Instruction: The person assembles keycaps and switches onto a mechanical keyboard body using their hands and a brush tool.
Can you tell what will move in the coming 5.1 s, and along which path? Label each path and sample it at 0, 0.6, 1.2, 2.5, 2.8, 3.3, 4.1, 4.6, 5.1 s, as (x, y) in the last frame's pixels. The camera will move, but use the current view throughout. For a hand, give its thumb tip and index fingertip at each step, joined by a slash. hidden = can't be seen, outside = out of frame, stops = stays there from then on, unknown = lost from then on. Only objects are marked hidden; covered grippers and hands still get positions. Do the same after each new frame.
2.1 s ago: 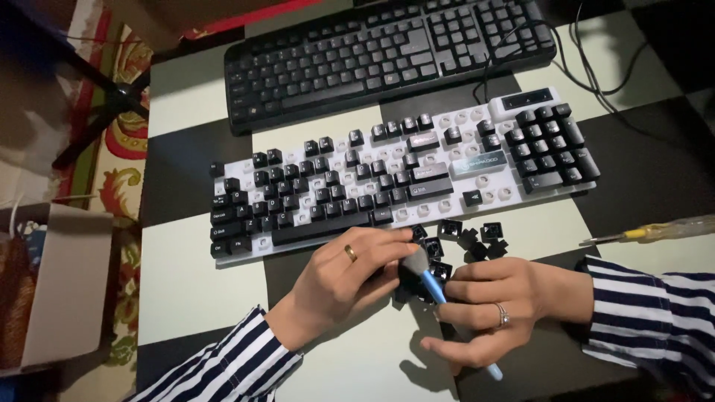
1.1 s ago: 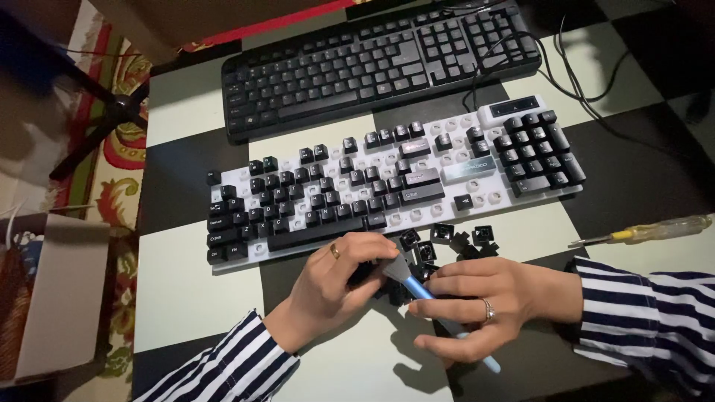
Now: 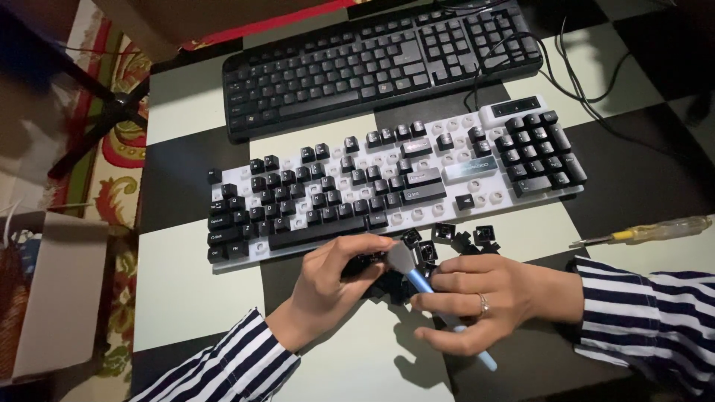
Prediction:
blue-handled makeup brush: (441, 308) (443, 309) (437, 311) (444, 311) (448, 308) (443, 304) (502, 281) (514, 276) (512, 272)
black keycap: (383, 257) (388, 257) (387, 257) (390, 256) (396, 256) (385, 258) (451, 178) (474, 142) (471, 151)
left hand: (383, 267)/(382, 241) (383, 267)/(382, 241) (381, 265)/(386, 242) (388, 267)/(394, 244) (388, 266)/(389, 243) (382, 267)/(387, 243) (446, 198)/(455, 150) (472, 150)/(482, 120) (474, 152)/(473, 150)
right hand: (426, 317)/(421, 331) (428, 323)/(421, 330) (426, 317)/(420, 329) (429, 334)/(425, 331) (430, 331)/(426, 325) (429, 321)/(426, 324) (487, 307)/(482, 292) (502, 298)/(499, 287) (497, 291)/(498, 283)

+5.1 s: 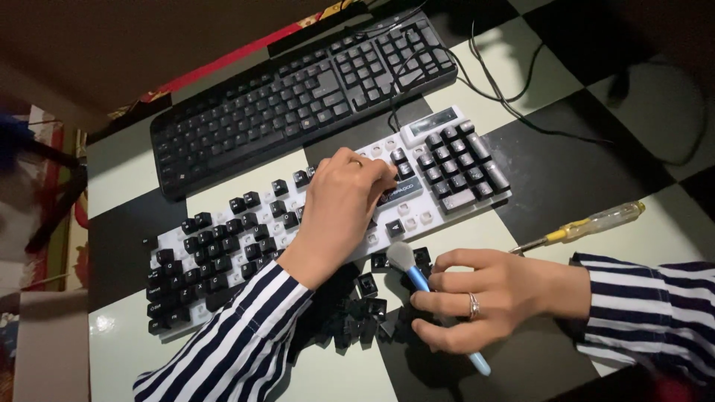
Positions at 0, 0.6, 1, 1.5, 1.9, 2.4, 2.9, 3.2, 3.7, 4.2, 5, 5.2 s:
blue-handled makeup brush: (438, 307) (452, 312) (454, 314) (453, 322) (444, 323) (439, 322) (408, 337) (375, 353) (382, 347) (383, 345) (383, 344) (382, 352)
black keycap: hidden hidden hidden (388, 242) (387, 258) (341, 292) (305, 305) (294, 303) (301, 311) (299, 301) (305, 295) (317, 282)
left hand: (390, 184)/(388, 182) (392, 199)/(392, 176) (385, 282)/(383, 257) (376, 245)/(385, 238) (385, 266)/(399, 251) (335, 303)/(346, 281) (316, 321)/(307, 289) (306, 316)/(291, 290) (315, 324)/(302, 296) (306, 320)/(292, 289) (314, 310)/(305, 282) (322, 294)/(315, 270)
right hand: (427, 329)/(423, 323) (434, 348)/(428, 326) (434, 350)/(430, 325) (434, 358)/(431, 339) (432, 348)/(425, 344) (425, 342)/(419, 338) (397, 357)/(387, 357) (367, 383)/(357, 378) (374, 376)/(367, 368) (375, 383)/(366, 368) (375, 385)/(366, 368) (374, 372)/(365, 373)

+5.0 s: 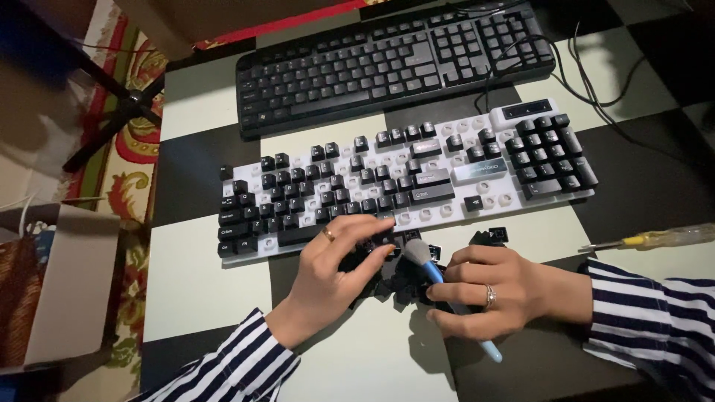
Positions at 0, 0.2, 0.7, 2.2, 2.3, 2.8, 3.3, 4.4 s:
blue-handled makeup brush: (452, 298) (453, 304) (466, 300) (464, 291) (464, 292) (463, 291) (465, 289) (477, 283)
black keycap: (384, 238) (401, 227) (429, 208) stops
left hand: (389, 254)/(388, 225) (403, 239)/(404, 215) (433, 221)/(431, 203) (432, 222)/(423, 202) (432, 222)/(423, 203) (432, 220)/(424, 210) (425, 220)/(427, 208) (419, 279)/(415, 265)
right hand: (437, 334)/(434, 315) (439, 322)/(436, 318) (455, 318)/(451, 311) (449, 313)/(448, 304) (448, 316)/(447, 305) (447, 320)/(447, 305) (446, 311)/(447, 301) (451, 302)/(449, 293)

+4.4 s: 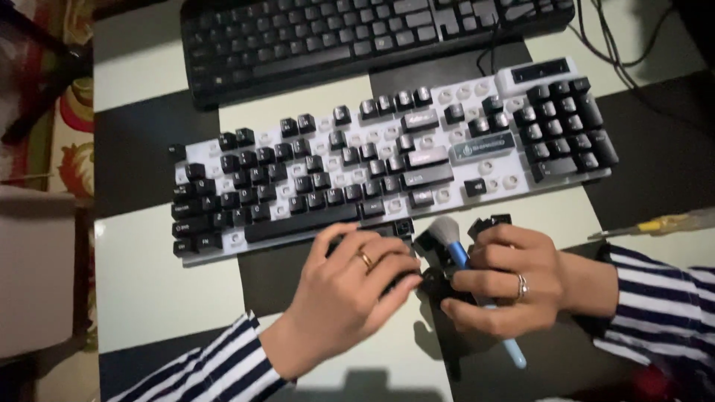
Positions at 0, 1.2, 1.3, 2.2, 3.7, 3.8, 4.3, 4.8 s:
blue-handled makeup brush: (479, 290) (474, 299) (473, 299) (472, 298) (457, 297) (455, 293) (456, 296) (457, 301)
left hand: (413, 285)/(407, 269) (409, 279)/(406, 246) (409, 279)/(406, 245) (395, 288)/(395, 266) (376, 283)/(377, 253) (377, 284)/(376, 251) (385, 323)/(375, 258) (374, 333)/(376, 281)
right hand: (449, 311)/(446, 303) (451, 324)/(449, 317) (450, 326)/(448, 317) (449, 330)/(448, 317) (441, 346)/(435, 316) (435, 332)/(430, 309) (437, 334)/(429, 312) (443, 339)/(434, 318)

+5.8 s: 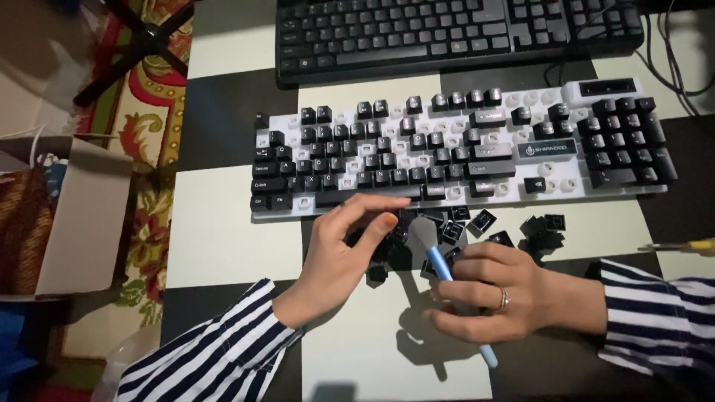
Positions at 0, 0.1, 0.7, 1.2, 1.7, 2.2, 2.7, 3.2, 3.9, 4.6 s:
left hand: (394, 221)/(405, 207) (393, 217)/(403, 207) (403, 278)/(399, 223) (388, 247)/(390, 229) (390, 243)/(400, 216) (394, 249)/(406, 230) (395, 253)/(409, 231) (397, 256)/(406, 231) (394, 254)/(405, 232) (392, 251)/(408, 228)
right hand: (440, 302)/(433, 313) (440, 304)/(433, 315) (445, 310)/(437, 318) (444, 313)/(438, 320) (442, 327)/(443, 329) (436, 330)/(440, 327) (435, 317)/(434, 321) (437, 317)/(432, 318) (437, 309)/(430, 315) (435, 326)/(431, 323)

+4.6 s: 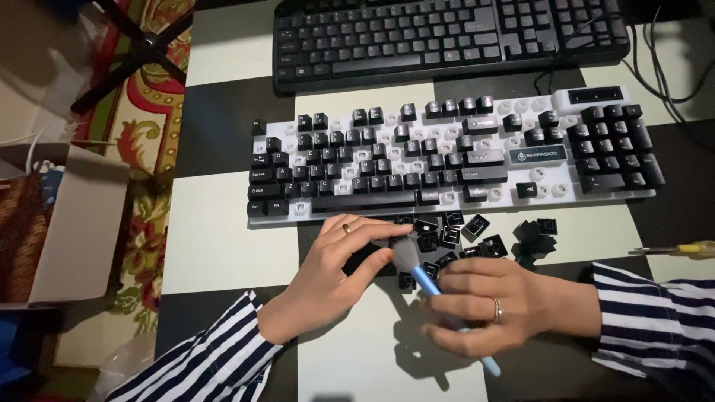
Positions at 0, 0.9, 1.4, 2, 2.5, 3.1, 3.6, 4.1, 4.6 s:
left hand: (390, 256)/(405, 233) (391, 255)/(404, 231) (389, 250)/(401, 222) (384, 245)/(398, 220) (385, 246)/(396, 224) (391, 252)/(394, 228) (383, 247)/(402, 224) (384, 246)/(403, 215) (383, 245)/(404, 217)
right hand: (432, 331)/(428, 328) (437, 314)/(428, 312) (437, 320)/(432, 317) (438, 318)/(429, 313) (434, 314)/(429, 314) (433, 326)/(428, 326) (433, 315)/(430, 318) (436, 314)/(432, 319) (435, 321)/(429, 319)

